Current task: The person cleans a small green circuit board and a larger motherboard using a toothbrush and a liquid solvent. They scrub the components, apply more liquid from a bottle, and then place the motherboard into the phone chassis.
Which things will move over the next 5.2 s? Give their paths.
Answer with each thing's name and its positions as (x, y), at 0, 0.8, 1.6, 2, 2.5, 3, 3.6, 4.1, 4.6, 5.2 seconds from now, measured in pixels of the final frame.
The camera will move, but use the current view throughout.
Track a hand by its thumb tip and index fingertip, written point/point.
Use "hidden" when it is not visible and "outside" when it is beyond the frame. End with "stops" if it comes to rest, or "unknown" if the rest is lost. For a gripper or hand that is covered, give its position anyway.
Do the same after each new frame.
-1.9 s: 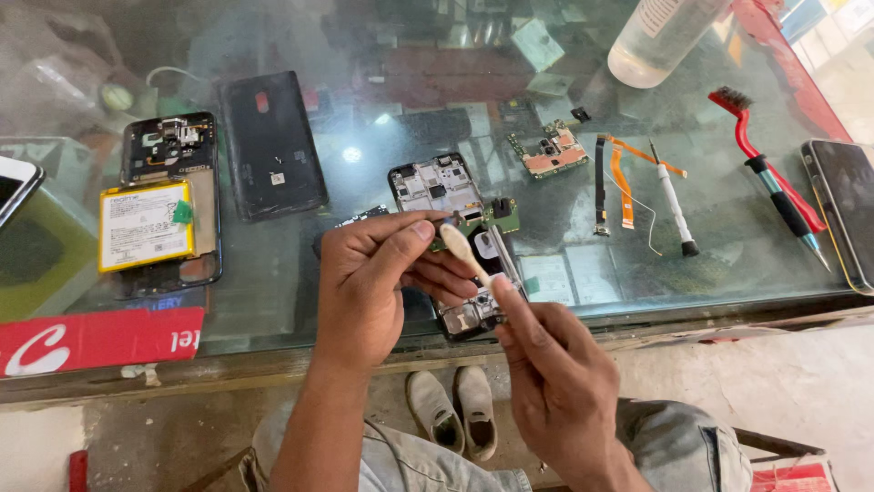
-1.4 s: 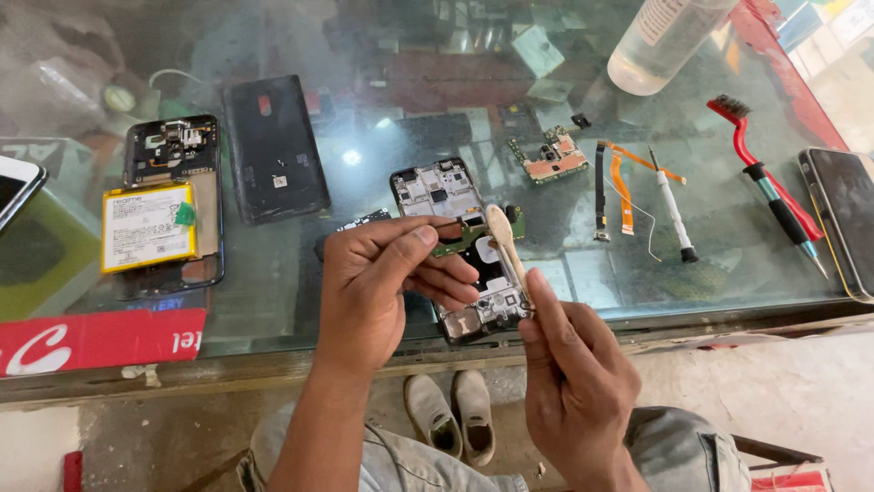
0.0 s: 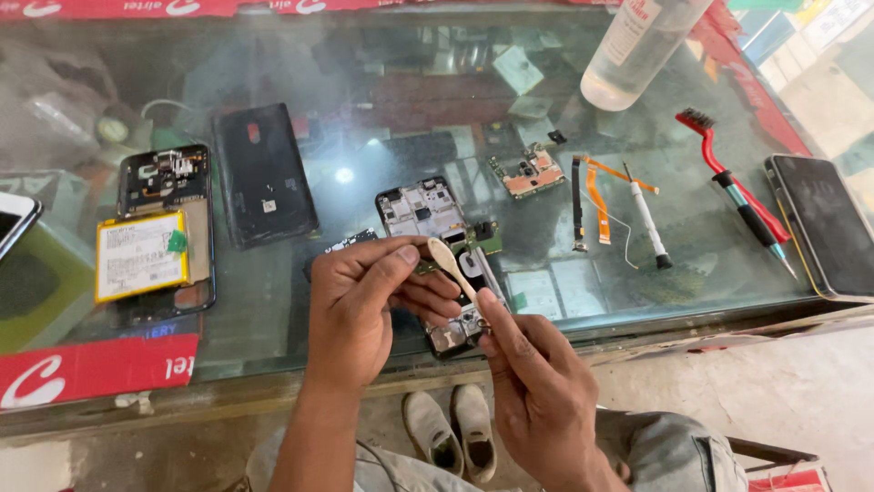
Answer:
white toothbrush with blue bristles: (472, 292) (468, 295) (467, 290) (461, 289) (477, 287) (460, 298) (470, 288) (470, 295) (488, 279) (515, 315)
left hand: (403, 251)/(438, 247) (408, 253)/(437, 257) (404, 255)/(431, 255) (396, 251)/(423, 250) (406, 255)/(437, 254) (412, 259)/(448, 259) (408, 262)/(448, 271) (408, 259)/(442, 265) (400, 243)/(435, 244) (398, 238)/(434, 236)
right hand: (488, 338)/(488, 293) (482, 343)/(481, 295) (481, 342)/(486, 291) (479, 352)/(483, 295) (493, 342)/(496, 290) (477, 349)/(475, 301) (483, 341)/(487, 292) (487, 343)/(487, 299) (499, 322)/(502, 280) (523, 349)/(533, 311)

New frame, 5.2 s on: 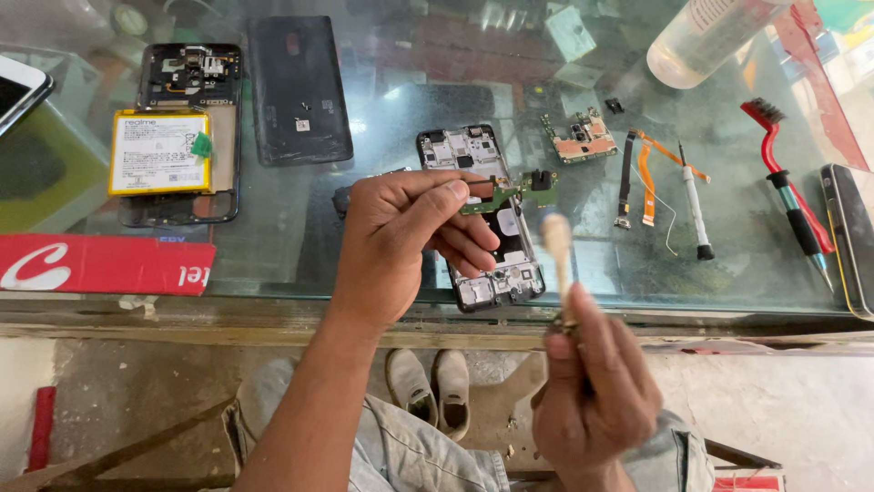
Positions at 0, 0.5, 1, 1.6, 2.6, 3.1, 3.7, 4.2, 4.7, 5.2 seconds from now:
white toothbrush with blue bristles: (564, 283) (545, 260) (662, 238) (558, 434) (553, 457) (555, 462) (552, 460) (552, 460) (555, 459) (557, 454)
small green circuit board: (509, 194) (508, 192) (512, 192) (526, 206) (575, 223) (581, 207) (561, 169) stops
motherboard with copper shields: (580, 138) (580, 138) (580, 138) (580, 138) (580, 138) (580, 138) (559, 147) (546, 127) (587, 121) (644, 69)
left hand: (453, 182)/(487, 188) (455, 182)/(489, 188) (459, 187)/(486, 183) (488, 208)/(498, 189) (574, 167)/(570, 115) (573, 222)/(557, 200) (562, 156)/(544, 97) (543, 134)/(557, 100) (555, 164)/(597, 127) (597, 109)/(684, 74)
right hand: (564, 318)/(587, 280) (541, 301)/(565, 259) (649, 265)/(634, 250) (535, 438)/(544, 431) (531, 453)/(547, 448) (532, 456)/(547, 455) (531, 460)/(544, 451) (538, 461)/(543, 454) (544, 452)/(549, 449) (542, 462)/(549, 447)

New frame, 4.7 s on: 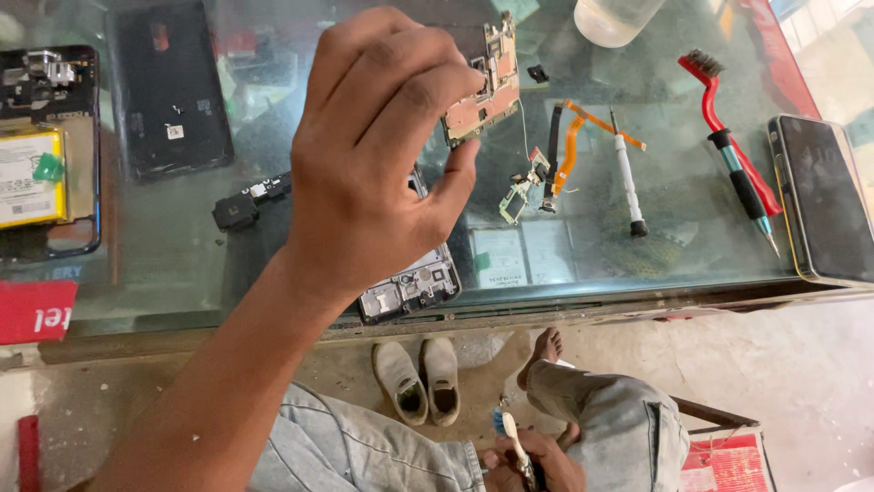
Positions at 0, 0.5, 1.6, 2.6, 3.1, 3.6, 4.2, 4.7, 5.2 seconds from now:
white toothbrush with blue bristles: (519, 451) (524, 445) (565, 266) (539, 217) (529, 239) stops
motherboard with copper shields: (482, 87) (528, 17) (440, 293) (403, 235) (384, 221) (375, 217) (380, 216) (372, 221) (376, 225)
clear spray bottle: (617, 16) (617, 16) (617, 16) (617, 16) (617, 16) outside (408, 409) (366, 427) (411, 422)
left hand: (441, 143)/(458, 95) (459, 72)/(519, 15) (393, 348)/(339, 262) (366, 275)/(359, 176) (362, 269)/(340, 173) (351, 267)/(324, 175) (346, 274)/(324, 175) (349, 278)/(328, 177) (347, 282)/(323, 179)
right hand: (507, 445)/(512, 441) (508, 453)/(515, 437) (488, 317)/(537, 295) (553, 241)/(555, 199) (670, 31)/outside outside (403, 376)/(442, 215) (366, 381)/(364, 180) (399, 383)/(402, 207)

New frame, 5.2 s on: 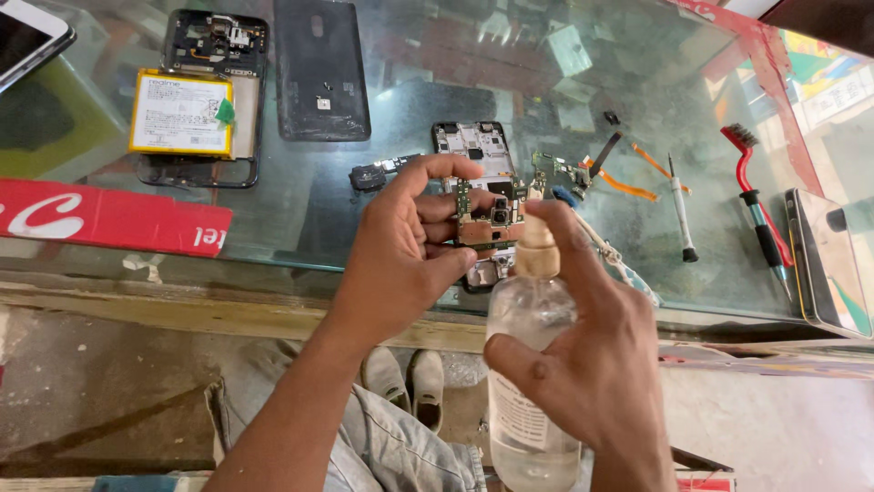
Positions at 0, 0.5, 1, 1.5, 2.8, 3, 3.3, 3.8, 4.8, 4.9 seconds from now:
motherboard with copper shields: (494, 219) (491, 218) (499, 218) (495, 217) (434, 251) (434, 257) (436, 260) (446, 267) (501, 159) (499, 159)
clear spray bottle: (534, 369) (530, 361) (549, 347) (531, 359) (484, 405) (485, 398) (490, 398) (531, 399) (690, 89) (689, 88)
left hand: (471, 259)/(475, 173) (473, 260)/(473, 175) (472, 260)/(476, 174) (471, 258)/(471, 176) (456, 213)/(510, 177) (456, 220)/(514, 179) (459, 229)/(516, 189) (466, 233)/(524, 200) (497, 123)/(498, 125) (497, 148)/(495, 132)
right hand: (509, 344)/(540, 205) (503, 328)/(539, 188) (530, 315)/(593, 184) (500, 339)/(549, 199) (458, 406)/(485, 258) (456, 398)/(484, 252) (462, 385)/(495, 245) (497, 382)/(582, 239) (739, 80)/(779, 51) (754, 79)/(796, 52)

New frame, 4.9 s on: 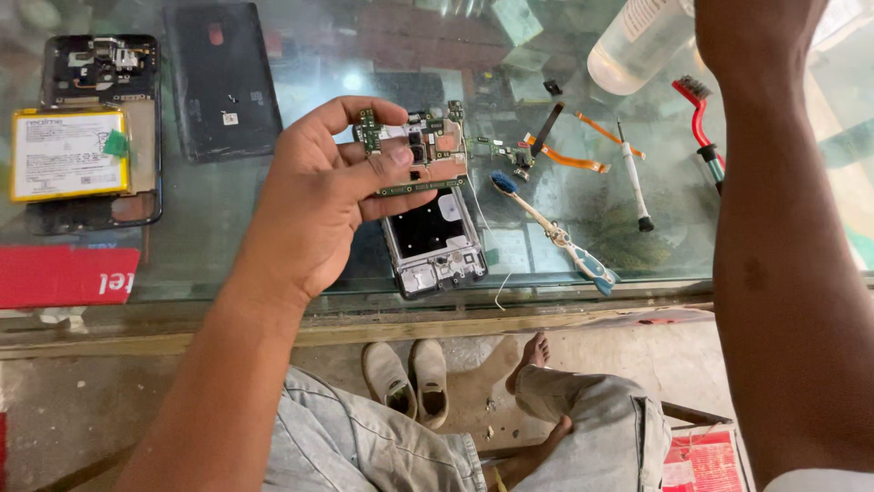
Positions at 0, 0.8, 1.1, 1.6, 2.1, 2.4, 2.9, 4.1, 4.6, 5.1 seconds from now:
white toothbrush with blue bristles: (554, 232) (551, 306) (456, 309) (485, 274) (446, 290) (470, 281) (492, 257) (462, 262) (448, 283) (471, 279)
motherboard with copper shields: (415, 154) (444, 196) (445, 175) (449, 188) (449, 188) (451, 191) (451, 202) (454, 203) (448, 202) (447, 210)
clear spray bottle: (645, 34) (662, 21) stops
left hand: (408, 143)/(407, 123) (390, 187)/(413, 170) (385, 182)/(404, 169) (386, 183)/(409, 175) (391, 181)/(414, 175) (391, 182)/(414, 177) (398, 189)/(421, 181) (401, 192)/(414, 176) (397, 189)/(411, 170) (400, 198)/(417, 179)
right hand: (716, 14)/outside (575, 322)/(571, 304) (498, 324)/(504, 289) (505, 304)/(519, 264) (500, 306)/(514, 265) (508, 306)/(522, 263) (509, 295)/(524, 251) (484, 304)/(502, 256) (478, 316)/(494, 267) (495, 313)/(516, 266)

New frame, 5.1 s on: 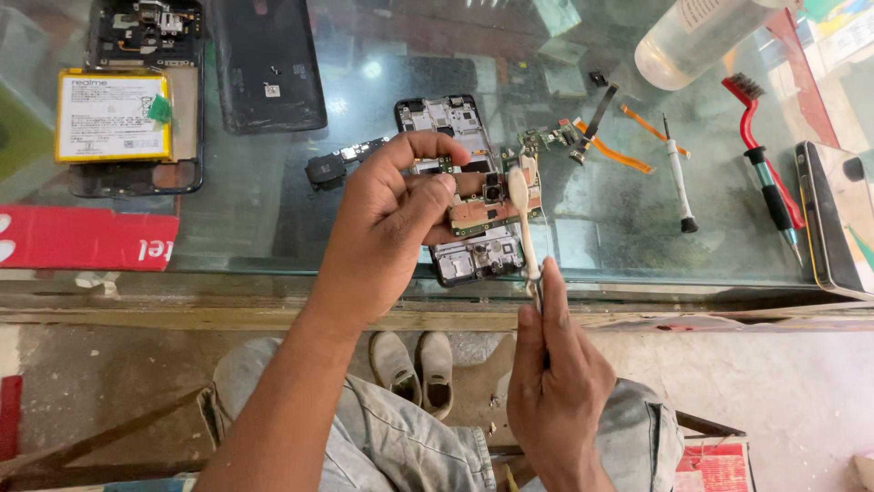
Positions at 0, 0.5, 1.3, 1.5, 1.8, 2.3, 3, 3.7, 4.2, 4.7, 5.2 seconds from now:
white toothbrush with blue bristles: (530, 260) (519, 275) (512, 252) (479, 288) (473, 256) (471, 248) (472, 295) (488, 265) (482, 263) (514, 280) (490, 295)
motherboard with copper shields: (493, 195) (490, 197) (480, 192) (485, 189) (491, 187) (503, 194) (486, 193) (495, 202) (502, 204) (487, 175) (487, 182)
left hand: (447, 181)/(463, 163) (440, 180)/(454, 164) (433, 173)/(450, 149) (436, 177)/(455, 151) (424, 177)/(462, 140) (432, 198)/(469, 142) (411, 159)/(461, 145) (431, 184)/(468, 153) (448, 203)/(470, 147) (445, 196)/(424, 123) (446, 196)/(425, 132)
right hand: (531, 304)/(556, 257) (523, 310)/(549, 261) (510, 307)/(541, 257) (479, 336)/(504, 285) (469, 312)/(494, 258) (470, 302)/(495, 250) (469, 340)/(494, 285) (483, 323)/(511, 263) (480, 315)/(505, 258) (507, 335)/(533, 283) (516, 327)/(541, 279)

